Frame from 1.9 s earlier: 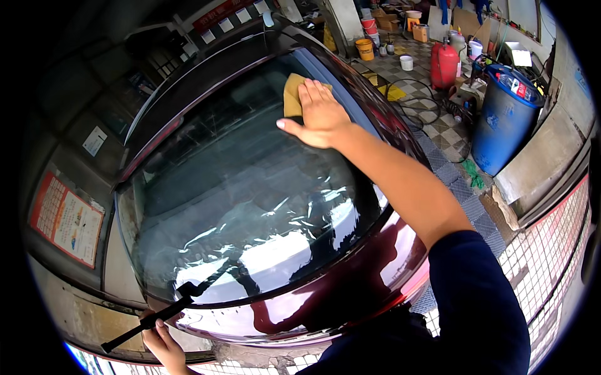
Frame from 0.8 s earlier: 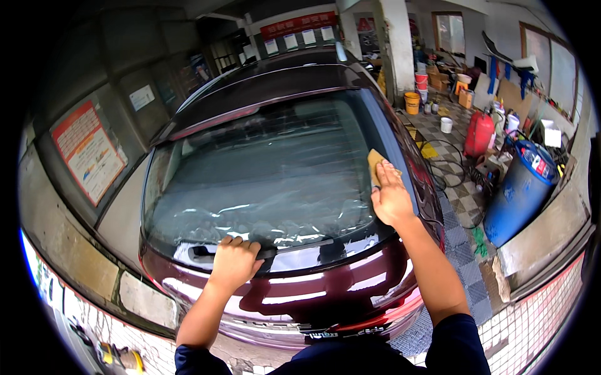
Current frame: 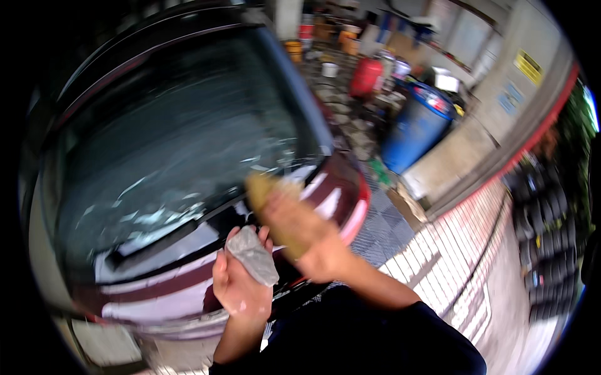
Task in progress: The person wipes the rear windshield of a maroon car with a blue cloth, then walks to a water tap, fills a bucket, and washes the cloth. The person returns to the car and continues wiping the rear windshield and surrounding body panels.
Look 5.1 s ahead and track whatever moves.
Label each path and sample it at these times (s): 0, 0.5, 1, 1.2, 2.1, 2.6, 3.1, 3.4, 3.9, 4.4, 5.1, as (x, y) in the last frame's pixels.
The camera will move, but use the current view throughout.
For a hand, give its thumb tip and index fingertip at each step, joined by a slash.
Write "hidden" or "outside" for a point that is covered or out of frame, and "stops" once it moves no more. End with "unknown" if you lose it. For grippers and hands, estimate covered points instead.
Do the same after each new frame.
yellow and black scrubbing pad: (277, 214) (405, 190) (449, 190) (441, 165) (443, 97) (442, 88) (437, 74) (433, 65) hidden hidden hidden
small white sponge: (252, 255) (411, 206) (449, 189) (442, 164) (445, 97) (444, 88) (438, 74) (434, 65) hidden hidden hidden
blue microfiber cloth: hidden hidden (426, 88) (426, 88) (426, 88) (426, 88) (429, 67) (411, 58) (382, 64) (389, 87) (394, 109)
left hand: (217, 253)/(240, 230) (395, 196)/(388, 182) (440, 196)/(440, 194) (436, 173)/(436, 173) (359, 142)/(358, 146) (351, 139)/(351, 142) (353, 91)/(351, 93) (394, 62)/(398, 68) (384, 57)/(382, 61) (385, 76)/(382, 77) (404, 100)/(401, 102)
right hand: (287, 251)/(270, 210) (397, 214)/(396, 190) (447, 199)/(446, 199) (442, 175)/(441, 178) (444, 108)/(444, 108) (433, 96)/(440, 97) (436, 72)/(428, 69) (412, 59)/(405, 59) (387, 66)/(382, 69) (387, 82)/(385, 92) (395, 115)/(392, 116)

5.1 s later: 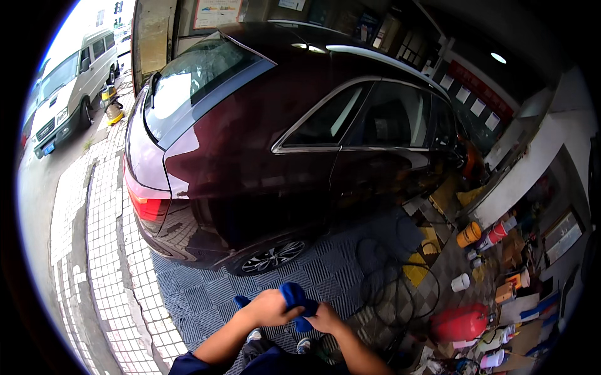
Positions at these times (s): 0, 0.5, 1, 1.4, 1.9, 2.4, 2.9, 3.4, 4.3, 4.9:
blue microfiber cloth: (297, 303) (330, 309) (275, 280) (288, 308) (322, 337) (320, 314) (319, 322) (314, 338) (345, 284) (405, 343)
left hand: (302, 312)/(298, 306) (348, 307)/(352, 313) (260, 194)/(264, 211) (311, 246)/(312, 245) (314, 333)/(335, 321) (308, 309)/(301, 301) (322, 349)/(316, 323) (306, 318)/(308, 312) (335, 292)/(342, 276) (410, 325)/(412, 320)
right hand: (303, 317)/(304, 314) (326, 330)/(326, 300) (294, 330)/(293, 334) (307, 318)/(289, 341) (323, 327)/(312, 340) (324, 331)/(324, 338) (321, 321)/(306, 326) (329, 332)/(292, 337) (340, 294)/(347, 293) (418, 344)/(377, 337)

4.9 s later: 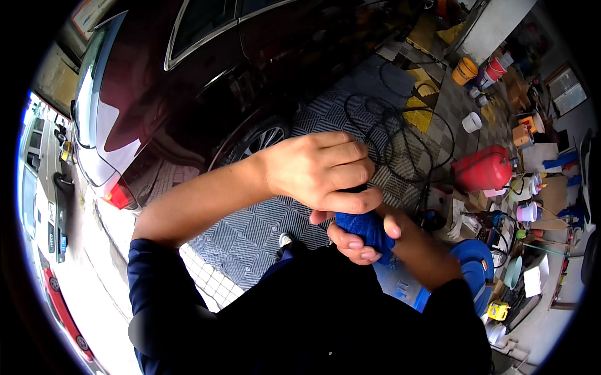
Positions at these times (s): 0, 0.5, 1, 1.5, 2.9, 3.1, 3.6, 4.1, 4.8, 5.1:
blue microfiber cloth: (364, 225) (339, 165) (341, 182) (318, 222) (130, 254) (111, 251) (70, 223) (100, 252) (103, 239) (77, 227)
left hand: (359, 193)/(358, 184) (324, 157)/(326, 151) (339, 174)/(334, 172) (311, 222)/(310, 217) (146, 268)/(132, 253) (123, 261)/(117, 252) (71, 248)/(76, 251) (100, 248)/(101, 242) (111, 262)/(116, 257) (79, 255)/(81, 255)
right hand: (383, 226)/(312, 223) (328, 172)/(333, 175) (332, 188)/(340, 185) (312, 233)/(320, 224) (128, 265)/(132, 259) (105, 254)/(107, 250) (66, 204)/(72, 209) (99, 229)/(102, 234) (90, 218)/(92, 217) (76, 209)/(78, 207)

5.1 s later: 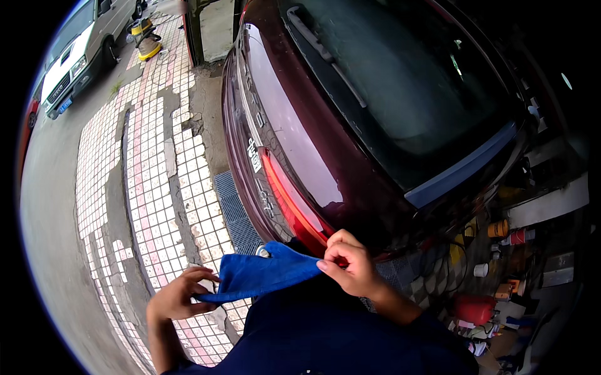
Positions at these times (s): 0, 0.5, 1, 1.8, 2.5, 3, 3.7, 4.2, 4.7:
blue microfiber cloth: (262, 272) (235, 249) (280, 51) (351, 198) (437, 141) (438, 144) (475, 112) (454, 82) (466, 110)
left hand: (211, 306)/(210, 303) (266, 246)/(264, 218) (304, 31)/(290, 34) (379, 203)/(379, 178) (461, 162)/(468, 144) (450, 179)/(458, 155) (491, 128)/(502, 118) (469, 82)/(480, 74) (487, 123)/(492, 117)
right hand: (321, 263)/(331, 264) (400, 256)/(405, 241) (459, 256)/(448, 252) (481, 232)/(458, 205) (487, 263)/(472, 242) (484, 247)/(465, 225) (496, 243)/(483, 222) (493, 251)/(482, 236) (492, 281)/(484, 268)

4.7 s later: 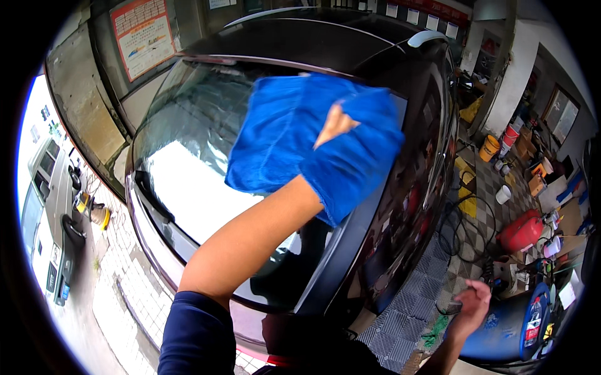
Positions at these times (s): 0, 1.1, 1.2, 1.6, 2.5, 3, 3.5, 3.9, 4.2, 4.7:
blue microfiber cloth: (317, 142) (266, 261) (261, 265) (267, 271) (246, 252) (235, 238) (258, 252) (172, 207) (153, 182) (257, 202)
black rear wiper arm: (161, 211) (161, 211) (161, 211) (161, 211) (161, 211) (151, 215) (134, 212) (130, 199) (128, 198) (138, 208)
left hand: (357, 129)/(358, 114) (313, 284)/(287, 240) (306, 283)/(283, 241) (252, 251)/(237, 230) (192, 356)/(191, 344) (165, 226)/(162, 214) (139, 221)/(134, 208) (123, 212)/(124, 200) (114, 208)/(116, 200) (132, 224)/(133, 217)
right hand: (490, 298)/(475, 284) (376, 270)/(364, 255) (326, 291)/(316, 273) (291, 322)/(288, 312) (243, 241)/(249, 205) (238, 241)/(253, 206) (263, 257)/(276, 232) (172, 211)/(174, 188) (149, 195)/(155, 174) (251, 197)/(272, 177)

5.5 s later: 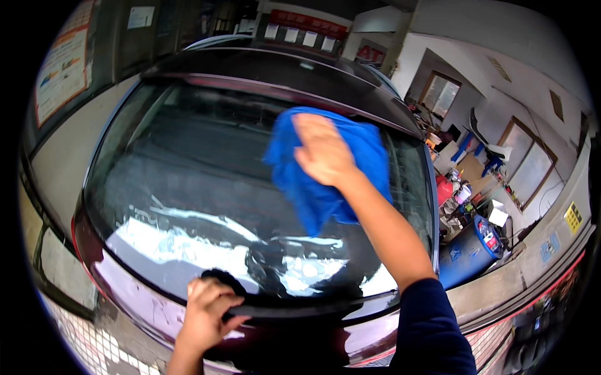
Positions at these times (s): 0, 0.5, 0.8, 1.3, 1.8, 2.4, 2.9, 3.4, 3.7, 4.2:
blue microfiber cloth: (326, 167) (339, 169) (406, 177) (232, 142) (206, 153) (197, 225) (182, 242) (225, 130) (180, 148) (137, 145)
black rear wiper arm: (272, 312) (271, 312) (285, 307) (275, 307) (274, 321) stops
left hand: (248, 320)/(241, 303) (250, 318)/(238, 302) (254, 315)/(248, 298) (257, 316)/(251, 299) (243, 367)/(236, 358) outside outside (118, 350)/(118, 351) (89, 279)/(90, 278) (86, 170)/(89, 161)
right hand: (305, 150)/(307, 119) (356, 153)/(357, 126) (400, 168)/(412, 155) (198, 146)/(205, 119) (201, 138)/(214, 106) (209, 228)/(195, 191) (181, 231)/(175, 203) (206, 113)/(224, 98) (174, 138)/(187, 112) (137, 146)/(146, 119)

